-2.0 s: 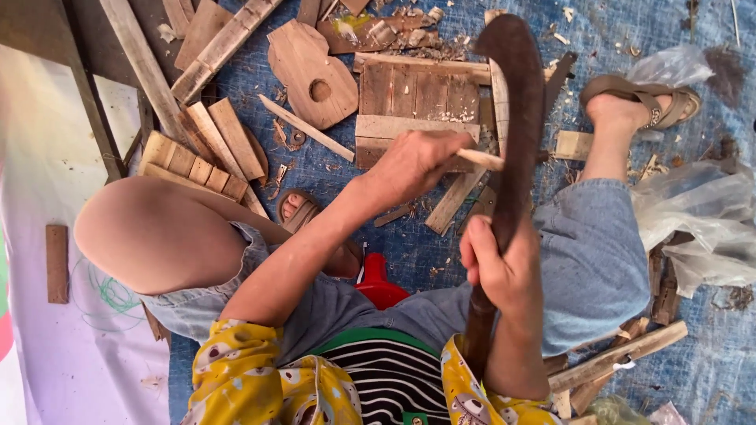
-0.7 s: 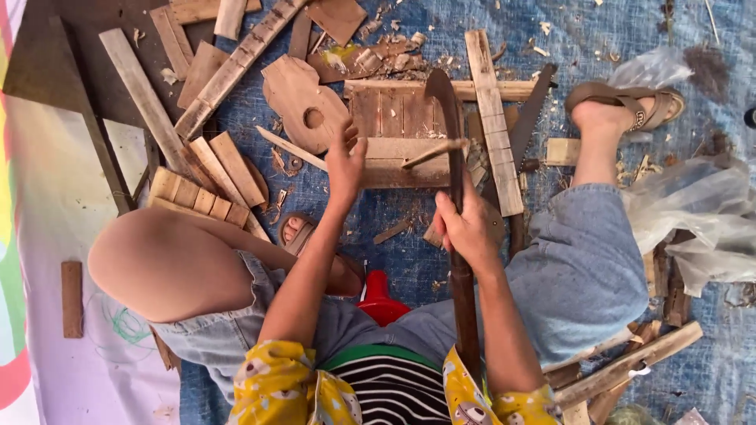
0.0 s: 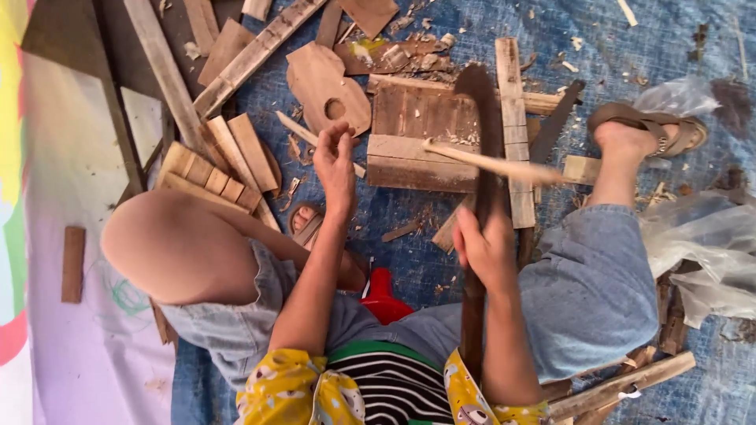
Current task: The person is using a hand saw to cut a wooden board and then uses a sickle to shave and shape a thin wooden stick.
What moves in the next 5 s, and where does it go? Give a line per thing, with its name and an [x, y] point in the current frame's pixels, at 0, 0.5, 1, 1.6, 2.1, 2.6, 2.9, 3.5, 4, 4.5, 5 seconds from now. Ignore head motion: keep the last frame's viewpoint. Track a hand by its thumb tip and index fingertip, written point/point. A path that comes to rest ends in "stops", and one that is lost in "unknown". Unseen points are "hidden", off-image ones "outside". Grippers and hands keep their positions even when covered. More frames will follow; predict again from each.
curved sickle with long handle: [482, 218] [476, 218] [434, 266] [475, 235] stops
thin bamboo strip: [490, 163] [513, 161] [430, 140] [470, 149] [483, 152] [523, 153] [540, 176] [477, 172] [475, 180] [460, 177] [412, 100]
thicker green bamboo piece: hidden hidden hidden hidden hidden [396, 160] [402, 155] [346, 150] [318, 126] [316, 117] [316, 117]
left hand: [347, 133]/[346, 121] [346, 125]/[353, 118] [443, 142]/[446, 132] [488, 159]/[488, 151] [495, 173]/[478, 174] [374, 146]/[376, 171] [371, 130]/[378, 138] [296, 160]/[288, 166] [312, 157]/[291, 167] [445, 178]/[444, 170] [380, 145]/[379, 139]
right hand: [457, 202]/[451, 247] [457, 191]/[456, 224] [413, 197]/[439, 171] [532, 109]/[501, 103] [581, 106]/[539, 113] [662, 127]/[614, 132] [696, 199]/[654, 184] [597, 169]/[582, 170] [592, 167]/[575, 169] [598, 168]/[561, 153] [499, 212]/[532, 211]

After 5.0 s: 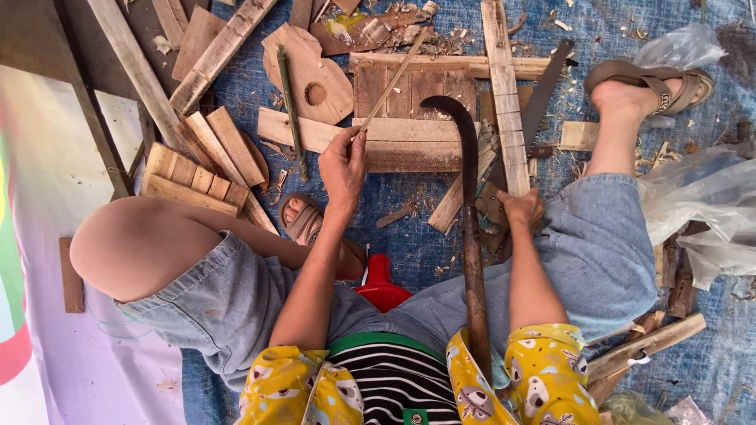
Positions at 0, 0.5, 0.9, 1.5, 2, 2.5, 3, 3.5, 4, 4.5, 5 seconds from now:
thin bamboo strip: [391, 83] [387, 77] [387, 77] [383, 157] [379, 163] [377, 166] [368, 168] [364, 168] stops
long wooden slat with cross cuts: [506, 98] [498, 82] [462, 89] [405, 108] stops
left hand: [361, 133]/[361, 127] [357, 130]/[361, 126] [357, 128]/[360, 126] [368, 162]/[363, 163] [367, 167]/[361, 171] [367, 167]/[361, 171] [386, 168]/[387, 165] [380, 167]/[382, 164] [382, 167]/[381, 164] [393, 166]/[391, 161] [396, 164]/[392, 161]
right hand: [498, 191]/[533, 187] [511, 164]/[512, 166] [466, 167]/[462, 163] [425, 192]/[427, 187] [428, 191]/[447, 165] [425, 191]/[441, 155] [419, 189]/[436, 153] [414, 192]/[437, 159] stops

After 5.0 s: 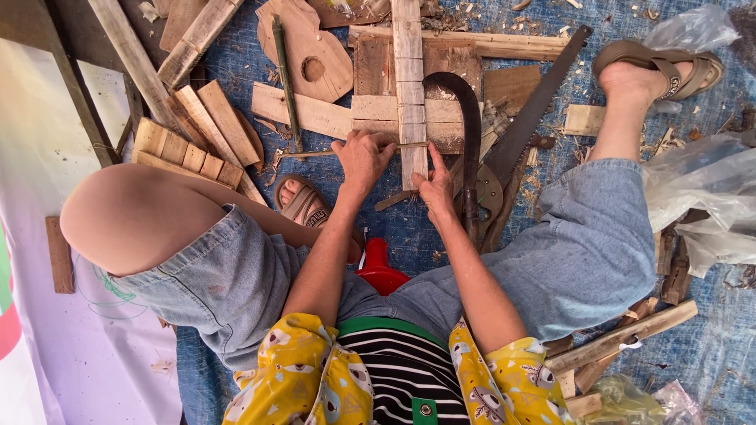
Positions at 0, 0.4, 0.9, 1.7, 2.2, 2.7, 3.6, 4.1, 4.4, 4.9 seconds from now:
thin bamboo strip: [356, 150] [355, 149] [354, 150] [354, 150] [354, 149] [355, 150] [354, 150] [422, 106] [434, 136] [434, 110]
long wooden slat with cross cuts: [410, 87] [410, 87] [410, 88] [409, 87] [409, 87] [409, 87] [408, 87] [407, 77] stops
left hand: [394, 146]/[390, 143] [395, 146]/[389, 145] [396, 145]/[388, 146] [396, 145]/[390, 145] [398, 145]/[390, 145] [395, 145]/[389, 144] [395, 141]/[390, 143] [408, 121]/[412, 124] [422, 139]/[427, 140] [414, 124]/[413, 121]
right hand: [415, 175]/[430, 142] [415, 175]/[430, 142] [417, 171]/[436, 153] [418, 167]/[434, 158] [415, 173]/[429, 137] [412, 171]/[428, 136] [416, 170]/[438, 140] [413, 165]/[414, 168] [397, 171]/[400, 174] [466, 158]/[497, 151]

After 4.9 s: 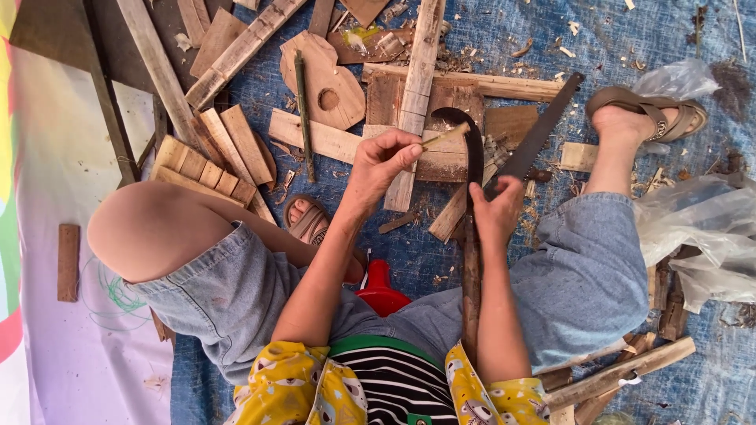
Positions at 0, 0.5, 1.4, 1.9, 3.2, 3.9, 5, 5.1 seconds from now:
curved sickle with long handle: [472, 224] [518, 211] [488, 224] [428, 248] [469, 216] [510, 192] [565, 230] [540, 224]
thin bamboo strip: [442, 137] [425, 114] [469, 169] [485, 163] [456, 150] [464, 139] [484, 119] [473, 104]
left hand: [423, 148]/[423, 146] [399, 143]/[407, 133] [355, 213]/[381, 229] [373, 200]/[402, 199] [368, 188]/[394, 191] [364, 190]/[395, 187] [364, 180]/[391, 173] [370, 176]/[394, 172]
right hand: [469, 186]/[499, 181] [530, 206]/[503, 171] [498, 217]/[467, 214] [433, 248]/[417, 268] [475, 204]/[458, 221] [518, 174]/[501, 187] [586, 209]/[558, 221] [551, 222]/[524, 232]

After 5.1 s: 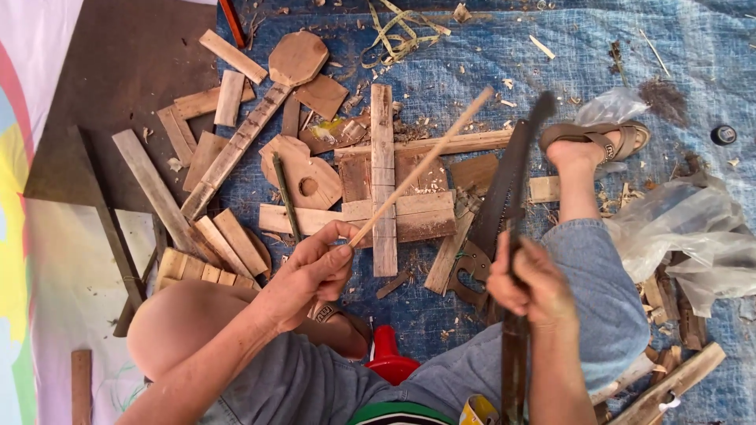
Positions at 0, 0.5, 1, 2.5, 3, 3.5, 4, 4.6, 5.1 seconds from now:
curved sickle with long handle: [515, 254] [403, 292] [449, 272] [482, 261] [523, 256] [431, 284] [411, 300] [439, 284] [418, 288]
thin bamboo strip: [421, 168] [451, 189] [442, 203] [430, 206] [426, 215] [440, 198] [448, 204] [442, 210] [441, 209]
left hand: [347, 246]/[368, 237] [368, 255]/[377, 271] [364, 265]/[381, 243] [338, 257]/[365, 235] [334, 261]/[359, 247] [352, 245]/[372, 230] [365, 255]/[385, 240] [358, 256]/[380, 252] [358, 258]/[374, 243]
right hand: [522, 250]/[503, 264] [407, 293]/[403, 314] [446, 261]/[438, 280] [486, 245]/[471, 260] [524, 231]/[508, 240] [425, 276]/[417, 293] [410, 298]/[406, 317] [434, 273]/[428, 289] [416, 285]/[412, 300]

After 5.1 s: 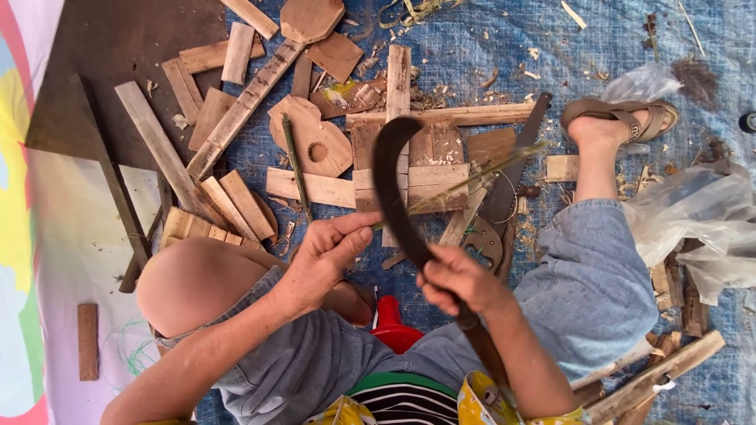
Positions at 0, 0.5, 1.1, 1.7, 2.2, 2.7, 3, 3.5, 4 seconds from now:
curved sickle with long handle: [428, 266] [445, 260] [440, 264] [422, 284] [499, 241] [477, 257] [551, 242] [421, 281] [548, 239]
thin bamboo strip: [458, 185] [453, 183] [440, 181] [471, 185] [448, 196] [455, 198] [456, 218] [459, 179] [441, 198]
left hand: [369, 232]/[386, 218] [368, 231]/[389, 216] [356, 229]/[376, 216] [376, 232]/[396, 219] [362, 242]/[382, 225] [363, 241]/[383, 225] [344, 253]/[366, 240] [370, 237]/[379, 221] [347, 243]/[362, 229]
right hand: [426, 263]/[421, 278] [442, 246]/[433, 260] [439, 254]/[430, 266] [425, 285]/[420, 305] [498, 227]/[483, 238] [480, 247]/[465, 260] [566, 200]/[546, 214] [425, 282]/[415, 295] [556, 208]/[536, 213]

